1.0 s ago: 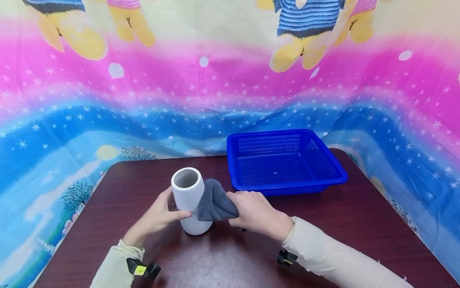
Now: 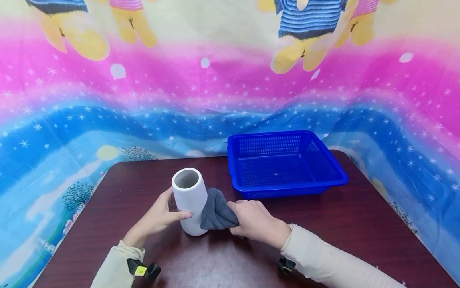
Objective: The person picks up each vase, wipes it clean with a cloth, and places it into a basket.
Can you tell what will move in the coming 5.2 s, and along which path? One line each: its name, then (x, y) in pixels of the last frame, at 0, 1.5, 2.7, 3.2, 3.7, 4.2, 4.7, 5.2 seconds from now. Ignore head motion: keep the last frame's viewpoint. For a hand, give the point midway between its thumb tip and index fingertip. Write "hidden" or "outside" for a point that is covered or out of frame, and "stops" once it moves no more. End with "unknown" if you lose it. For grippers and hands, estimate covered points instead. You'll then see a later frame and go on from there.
dark gray cloth: (218, 212) (223, 224) (224, 224) (225, 224) (224, 225) (225, 225) (227, 213) (224, 200)
right hand: (235, 222) (239, 233) (240, 232) (241, 232) (241, 232) (242, 231) (242, 222) (238, 209)

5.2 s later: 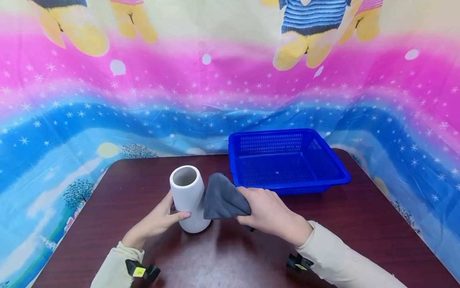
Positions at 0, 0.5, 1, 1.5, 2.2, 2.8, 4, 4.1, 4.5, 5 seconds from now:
dark gray cloth: (225, 199) (216, 192) (213, 192) (213, 195) (215, 200) (216, 205) (218, 214) (218, 215) (219, 218) (220, 221)
right hand: (239, 209) (231, 203) (228, 204) (227, 207) (230, 213) (231, 217) (234, 225) (234, 226) (236, 229) (236, 230)

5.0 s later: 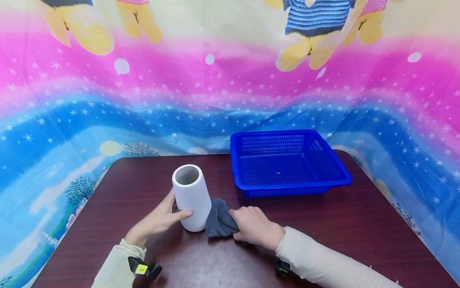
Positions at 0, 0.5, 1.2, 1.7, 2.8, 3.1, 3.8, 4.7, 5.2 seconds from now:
dark gray cloth: (221, 220) (222, 220) (226, 220) (228, 216) (224, 198) (220, 194) (214, 191) (213, 193) (213, 194)
right hand: (237, 229) (238, 230) (243, 227) (244, 225) (240, 208) (237, 205) (229, 202) (230, 207) (229, 208)

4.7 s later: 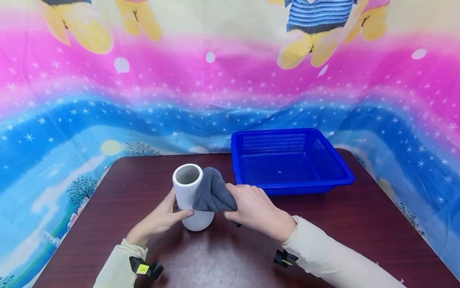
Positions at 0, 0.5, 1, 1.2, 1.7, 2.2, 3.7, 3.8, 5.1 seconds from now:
dark gray cloth: (213, 193) (213, 194) (214, 196) (214, 196) (215, 199) (216, 201) (217, 207) (217, 208) (221, 217)
right hand: (230, 207) (230, 208) (230, 210) (230, 210) (231, 213) (231, 214) (233, 220) (233, 220) (238, 228)

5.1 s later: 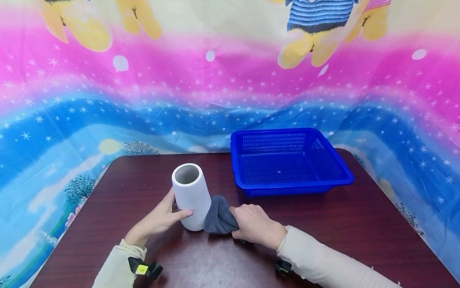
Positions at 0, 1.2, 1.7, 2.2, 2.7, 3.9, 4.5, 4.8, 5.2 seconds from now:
dark gray cloth: (220, 217) (223, 219) (225, 218) (227, 218) (232, 221) (243, 232) (244, 232) (248, 231) (251, 229)
right hand: (237, 228) (239, 228) (241, 227) (243, 227) (248, 228) (250, 231) (242, 233) stops

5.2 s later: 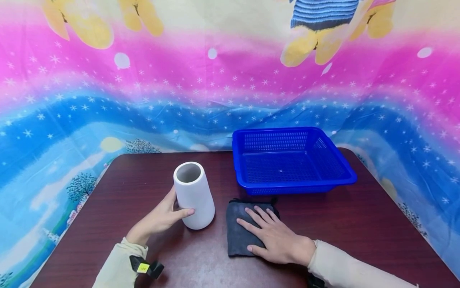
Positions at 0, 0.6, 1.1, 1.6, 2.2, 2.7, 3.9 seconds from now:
right hand: (243, 235) (244, 236) (254, 226) (276, 206) (298, 186) (302, 185) (302, 185)

